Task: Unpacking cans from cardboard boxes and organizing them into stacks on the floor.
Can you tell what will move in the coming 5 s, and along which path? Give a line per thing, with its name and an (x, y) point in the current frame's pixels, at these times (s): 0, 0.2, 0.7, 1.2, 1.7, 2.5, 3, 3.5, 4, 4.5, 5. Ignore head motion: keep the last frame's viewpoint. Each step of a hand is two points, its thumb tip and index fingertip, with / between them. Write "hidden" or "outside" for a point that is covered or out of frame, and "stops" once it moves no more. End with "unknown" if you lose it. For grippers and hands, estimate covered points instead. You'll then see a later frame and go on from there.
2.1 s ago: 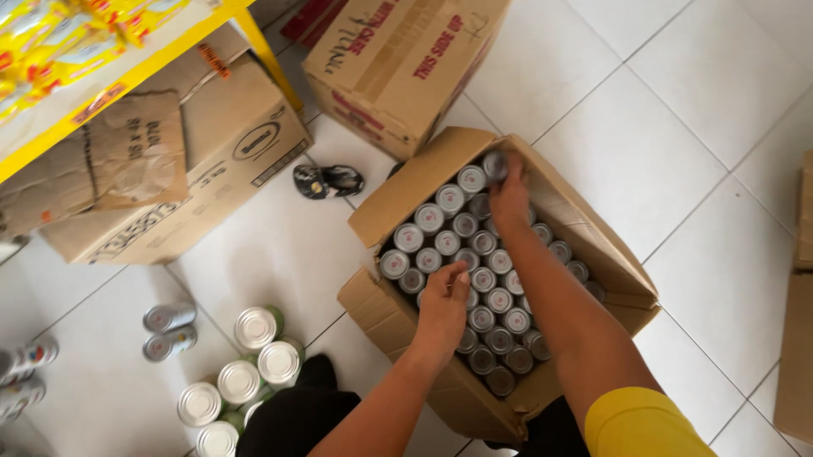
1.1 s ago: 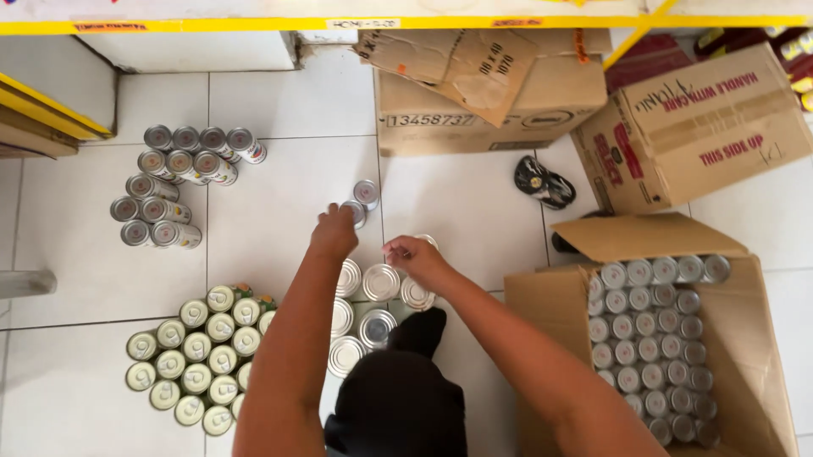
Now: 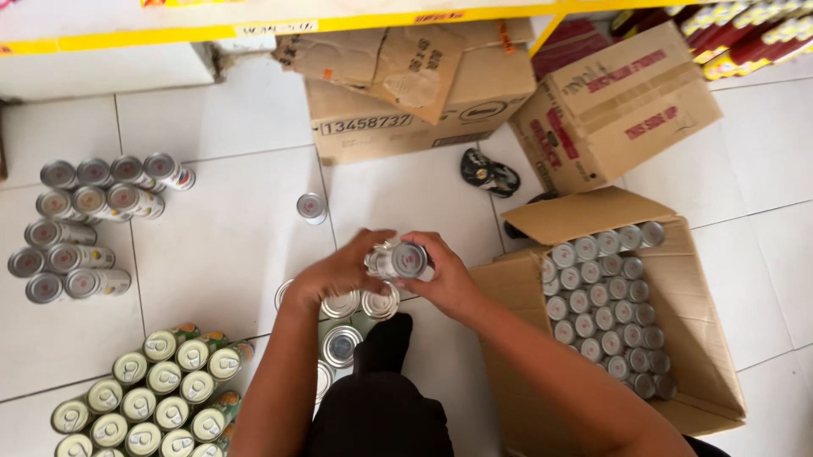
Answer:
small white-label can: (399, 260) (458, 282) (646, 390) (768, 420) outside (767, 378) (714, 356) (604, 304) (560, 283) (548, 278) (548, 285)
left hand: (391, 291)/(395, 238) (435, 310)/(448, 266) (604, 432)/(612, 361) (719, 448)/(717, 381) (782, 384)/(771, 369) (704, 335)/(714, 374) (680, 349)/(674, 343) (570, 305)/(566, 285) (548, 298)/(551, 284) (549, 292)/(553, 276) (452, 305)/(443, 295)
right hand: (398, 284)/(404, 238) (453, 310)/(458, 252) (644, 413)/(652, 335) (766, 422)/(752, 364) outside (811, 358)/(768, 345) (737, 332)/(715, 314) (605, 321)/(631, 290) (548, 300)/(561, 271) (536, 289)/(553, 259) (473, 311)/(470, 292)

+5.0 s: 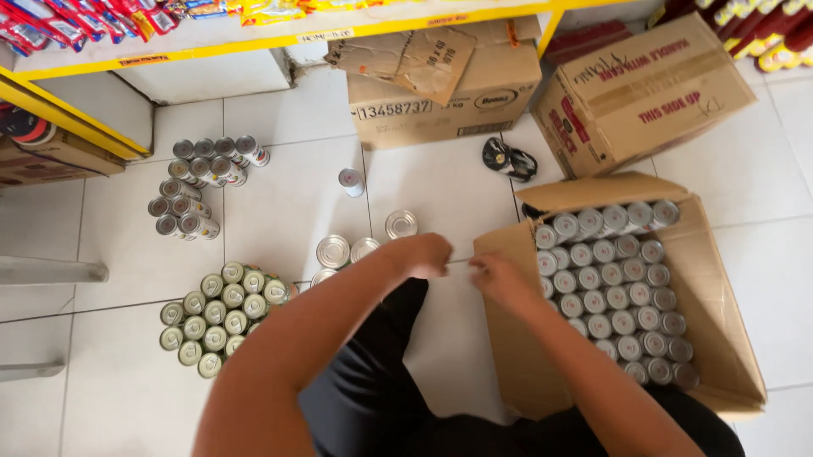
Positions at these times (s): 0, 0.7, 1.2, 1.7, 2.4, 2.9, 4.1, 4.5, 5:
small white-label can: (351, 182) (351, 182) (340, 220) (364, 244) (574, 280) (639, 292) (629, 276) (630, 274) (571, 268)
left hand: (448, 267)/(443, 261) (317, 223)/(313, 207) (344, 234)/(336, 219) (361, 269)/(367, 237) (555, 322)/(564, 273) (621, 279)/(647, 286) (609, 264)/(635, 297) (612, 280)/(618, 259) (557, 276)/(563, 261)
right hand: (473, 281)/(472, 264) (331, 227)/(333, 205) (341, 227)/(329, 206) (367, 257)/(358, 217) (592, 310)/(611, 247) (726, 306)/(697, 267) (684, 269)/(677, 259) (651, 266)/(675, 251) (563, 281)/(597, 256)

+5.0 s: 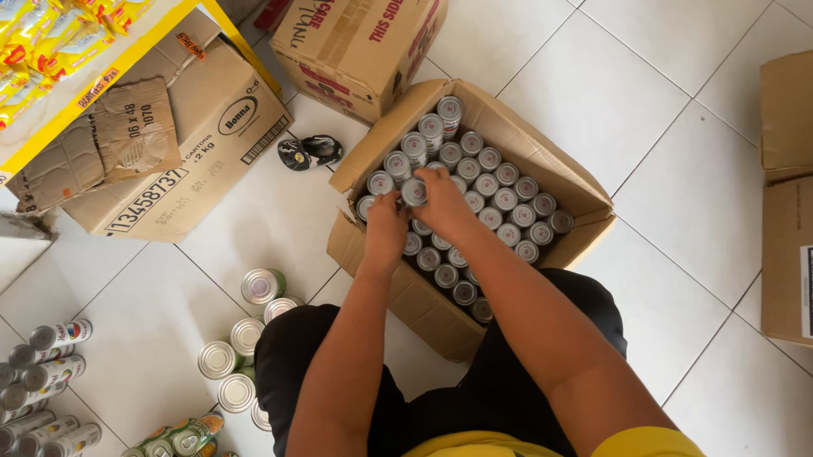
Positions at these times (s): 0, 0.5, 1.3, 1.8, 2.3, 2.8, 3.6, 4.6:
small white-label can: (413, 193) (406, 203) (359, 206) hidden hidden hidden hidden hidden
left hand: (406, 209)/(402, 193) (401, 212)/(402, 202) (361, 212)/(359, 205) (373, 275)/(371, 275) (350, 283)/(344, 275) (232, 356)/(228, 348) (122, 439)/(118, 424) (73, 448)/outside
right hand: (409, 212)/(419, 171) (409, 214)/(398, 188) (357, 227)/(360, 206) (390, 300)/(395, 287) (443, 320)/(453, 296) (263, 380)/(262, 353) (246, 408)/(243, 394) (66, 410)/(27, 401)

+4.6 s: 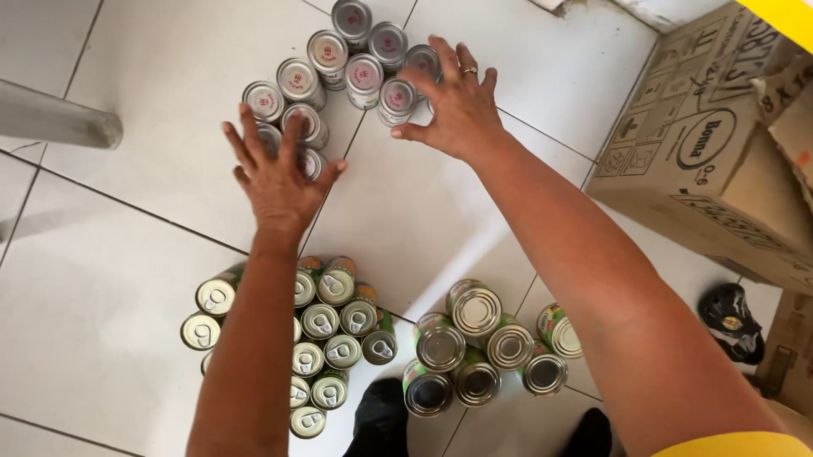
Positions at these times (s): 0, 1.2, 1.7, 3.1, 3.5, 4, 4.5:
three small white-label cans: (423, 84) (483, 180) (598, 269) (676, 303) stops
three small white-label cans: (290, 143) (323, 152) (358, 166) (348, 177) (501, 257) (596, 273) (645, 287)
two small white-label cans: (282, 93) (282, 93) (282, 93) (457, 256) (554, 287) (652, 306) (652, 306)
small white-label can: hidden hidden hidden (645, 317) (645, 317) (657, 292) (740, 351)
left hand: (344, 167)/(294, 122) (348, 165)/(343, 132) (385, 184)/(364, 144) (344, 189)/(329, 149) (495, 273)/(499, 232) (568, 288)/(570, 234) (675, 370)/(716, 324)
right hand: (397, 141)/(403, 84) (480, 225)/(469, 186) (590, 315)/(583, 276) (465, 298)/(463, 264) (538, 328)/(541, 294) (653, 319)/(660, 272) (736, 372)/(773, 334)

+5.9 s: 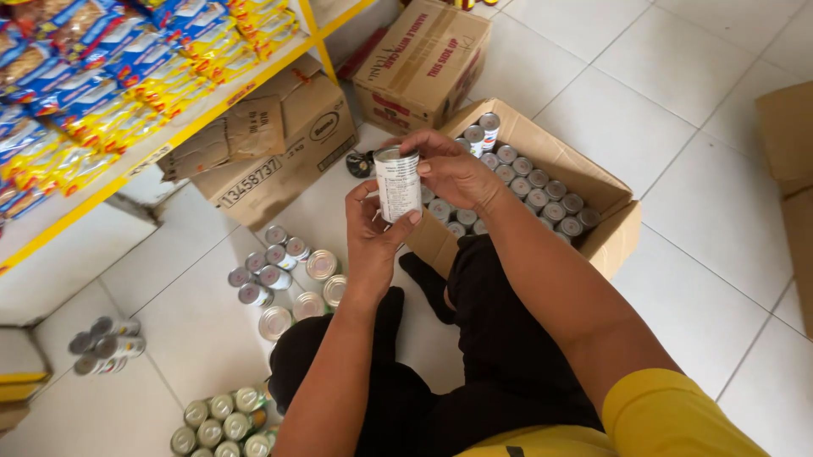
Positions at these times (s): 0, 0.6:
small white-label can: (399, 185) (435, 162)
left hand: (417, 215)/(381, 182) (450, 190)/(413, 156)
right hand: (422, 169)/(406, 150) (436, 153)/(441, 129)

